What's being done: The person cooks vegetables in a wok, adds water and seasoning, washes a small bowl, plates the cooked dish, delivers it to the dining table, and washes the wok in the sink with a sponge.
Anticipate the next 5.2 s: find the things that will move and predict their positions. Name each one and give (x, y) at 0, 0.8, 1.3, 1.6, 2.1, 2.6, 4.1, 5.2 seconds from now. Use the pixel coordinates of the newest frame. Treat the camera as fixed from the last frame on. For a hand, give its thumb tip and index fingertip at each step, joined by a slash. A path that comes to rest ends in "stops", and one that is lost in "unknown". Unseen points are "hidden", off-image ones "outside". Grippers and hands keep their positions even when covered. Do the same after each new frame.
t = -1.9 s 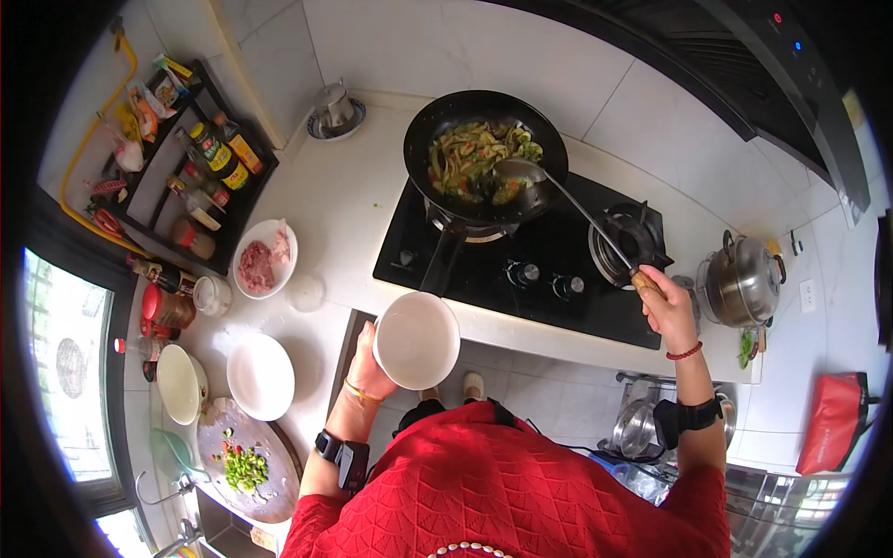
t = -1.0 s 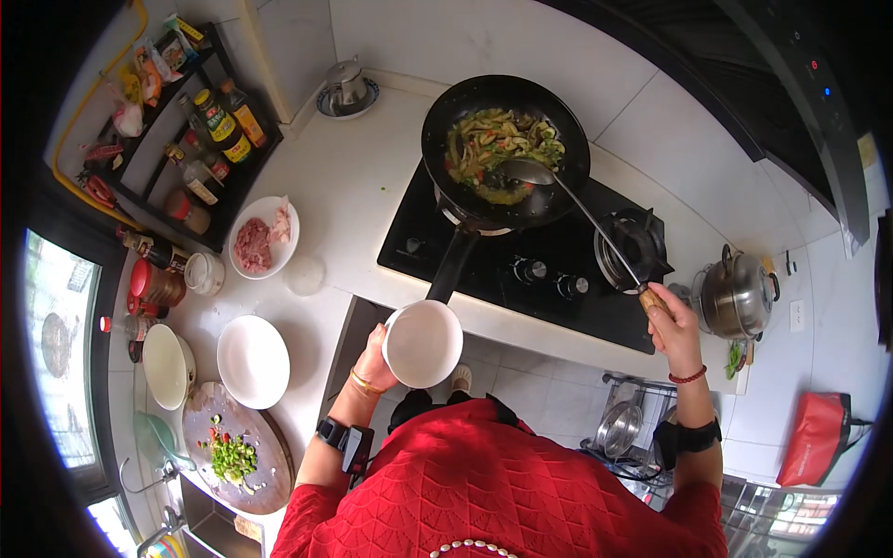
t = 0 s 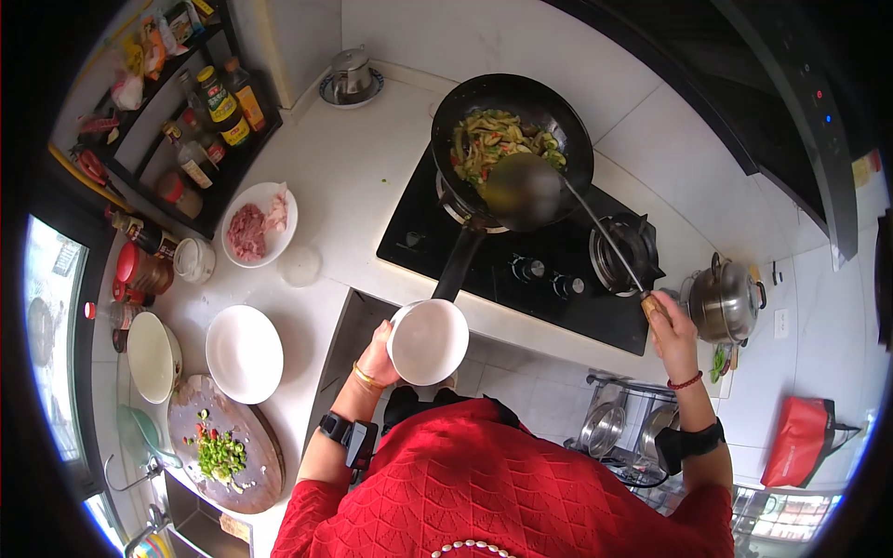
small white bowl: (427, 342) (429, 344) (431, 343) (423, 326) (403, 213) (511, 139) (355, 327) hidden
metal ladle with wooden handle: (597, 223) (597, 234) (562, 239) (543, 230) (592, 216) (607, 228) (561, 194) hidden
left hand: (388, 316)/(427, 312) (383, 314)/(438, 306) (383, 314)/(439, 300) (367, 292)/(424, 284) (343, 190)/(407, 181) (454, 111)/(513, 118) (224, 381)/(306, 285) unknown
right hand: (653, 311)/(652, 293) (655, 313)/(646, 301) (632, 295)/(608, 302) (627, 286)/(596, 291) (689, 324)/(654, 304) (685, 398)/(675, 347) (614, 260)/(615, 243) unknown

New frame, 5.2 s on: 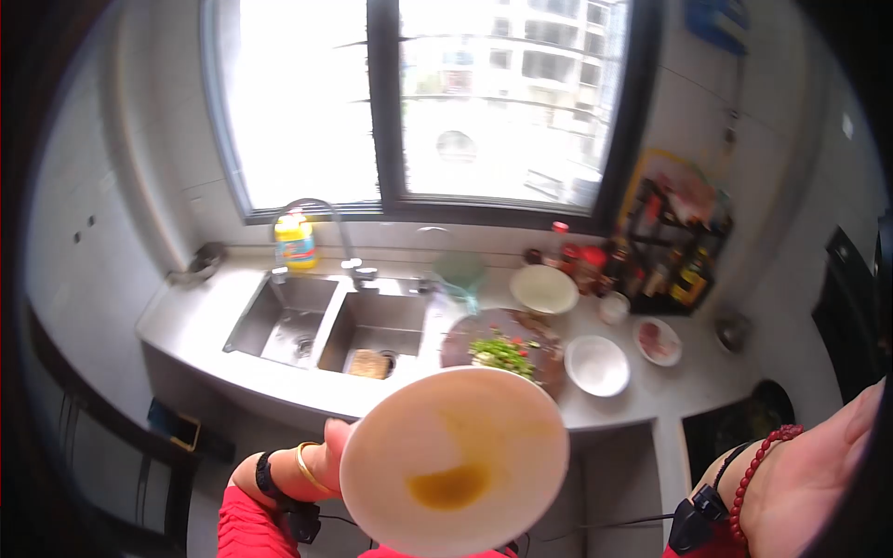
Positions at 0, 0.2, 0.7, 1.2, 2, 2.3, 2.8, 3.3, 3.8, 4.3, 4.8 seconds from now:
small white bowl: (453, 460) (283, 458) (214, 523) hidden (374, 425) (324, 427) (285, 448) (323, 443) (443, 433) (615, 444) (674, 404)
left hand: (334, 388)/(456, 395) (180, 387)/(351, 391) unknown
right hand: (817, 473)/(858, 405) (762, 462)/(816, 369) (830, 410)/(860, 288) unknown

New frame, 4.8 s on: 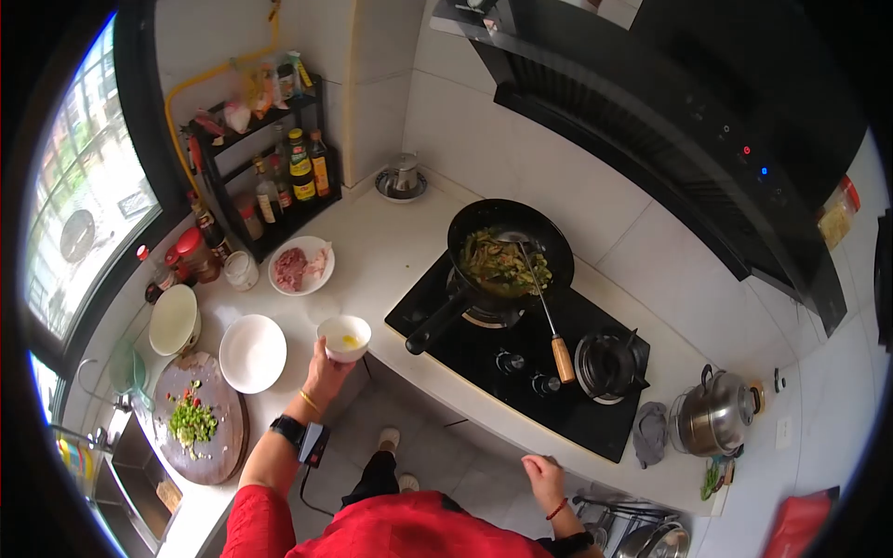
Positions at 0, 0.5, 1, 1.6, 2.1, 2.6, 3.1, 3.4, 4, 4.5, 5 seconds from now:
small white bowl: (343, 338) (362, 279) (363, 269) stops
metal ladle with wooden handle: (541, 297) (541, 297) (541, 297) (541, 297) (541, 297) (541, 297) (541, 297) (541, 297) (541, 297) (535, 305) (524, 285)
wide white serving bowl: (253, 353) (253, 353) (253, 353) (249, 352) (235, 404) (132, 524) (157, 555) stops
left hand: (322, 337)/(341, 334) (349, 279)/(360, 280) (346, 276)/(351, 284) (265, 370)/(278, 376) (252, 436)/(256, 425) (149, 544)/(147, 535) outside outside (275, 441)/(289, 443) (430, 325)/(436, 335) (445, 320)/(458, 331)
right hand: (528, 460)/(527, 459) (524, 416)/(527, 411) (511, 397)/(515, 391) (489, 416)/(487, 418) (480, 448)/(477, 449) (420, 466)/(417, 465) (344, 505)/(340, 499) (351, 500)/(351, 495) (552, 395)/(570, 375) (547, 366)/(557, 342) (537, 340)/(540, 323)

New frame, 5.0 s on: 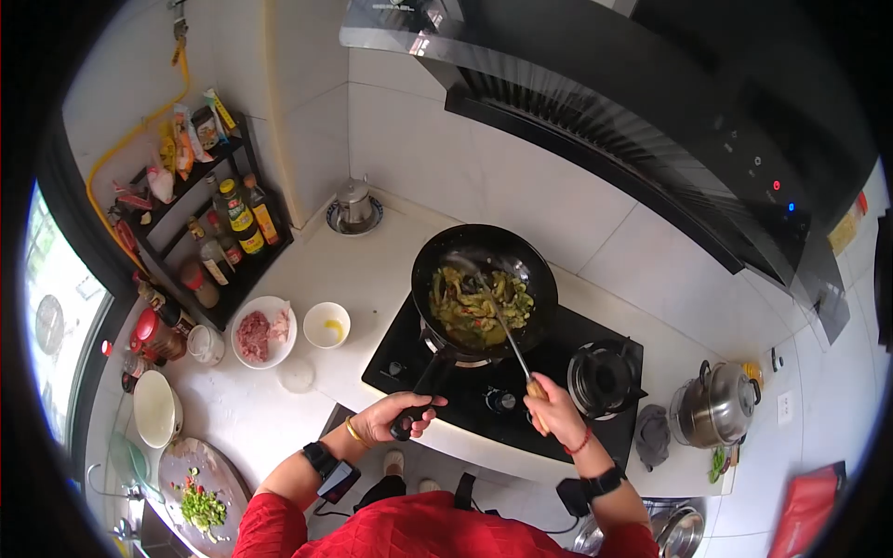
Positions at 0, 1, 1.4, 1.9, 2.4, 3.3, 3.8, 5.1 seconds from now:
metal ladle with wooden handle: (505, 328) (494, 396) (283, 512) hidden hidden hidden hidden outside
black wok: (483, 290) (384, 386) outside hidden hidden hidden hidden hidden
left hand: (424, 399)/(441, 404) outside unknown
right hand: (528, 401)/(529, 378) (529, 456)/(524, 429) outside unknown

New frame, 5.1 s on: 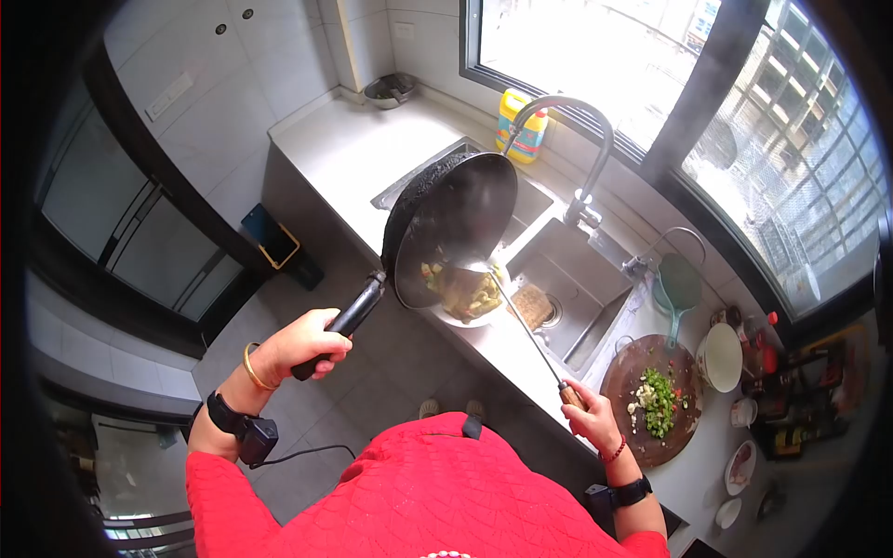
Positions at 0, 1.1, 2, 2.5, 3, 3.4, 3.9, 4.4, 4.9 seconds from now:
metal ladle with wooden handle: (525, 325) (516, 325) (484, 305) (518, 314) (526, 311) (550, 301) (514, 222) (507, 234) (486, 233)
black wok: (451, 232) (440, 218) (434, 216) (438, 211) (443, 215) (442, 194) (437, 178) (470, 213) (471, 216)
left hand: (350, 347)/(344, 342) (338, 332)/(333, 327) (334, 328)/(334, 324) (336, 325)/(332, 321) (337, 323)/(331, 318) (347, 290)/(345, 288) (383, 220)/(390, 226) (419, 224)/(419, 231) (388, 223)/(387, 228)
right hand: (565, 410)/(564, 384) (571, 407)/(570, 379) (552, 389)/(548, 362) (576, 396)/(573, 371) (587, 385)/(584, 359) (601, 375)/(598, 349) (558, 254)/(545, 251) (535, 223)/(525, 233) (599, 236)/(603, 222)

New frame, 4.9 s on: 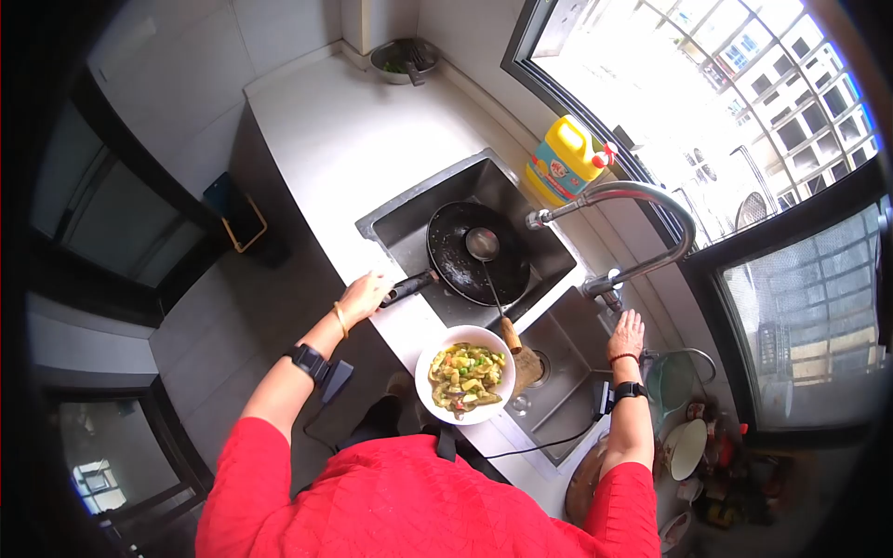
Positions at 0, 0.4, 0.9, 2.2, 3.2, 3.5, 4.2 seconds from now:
wide white serving bowl: (465, 375) (464, 374) (463, 373) (114, 415) hidden hidden hidden
left hand: (378, 278)/(376, 280) (413, 364)/(415, 363) (415, 375)/(416, 370) (117, 444)/(120, 446) unknown
right hand: (619, 327)/(626, 310) (534, 382)/(528, 379) (507, 381)/(502, 387) (105, 386)/(110, 389) unknown

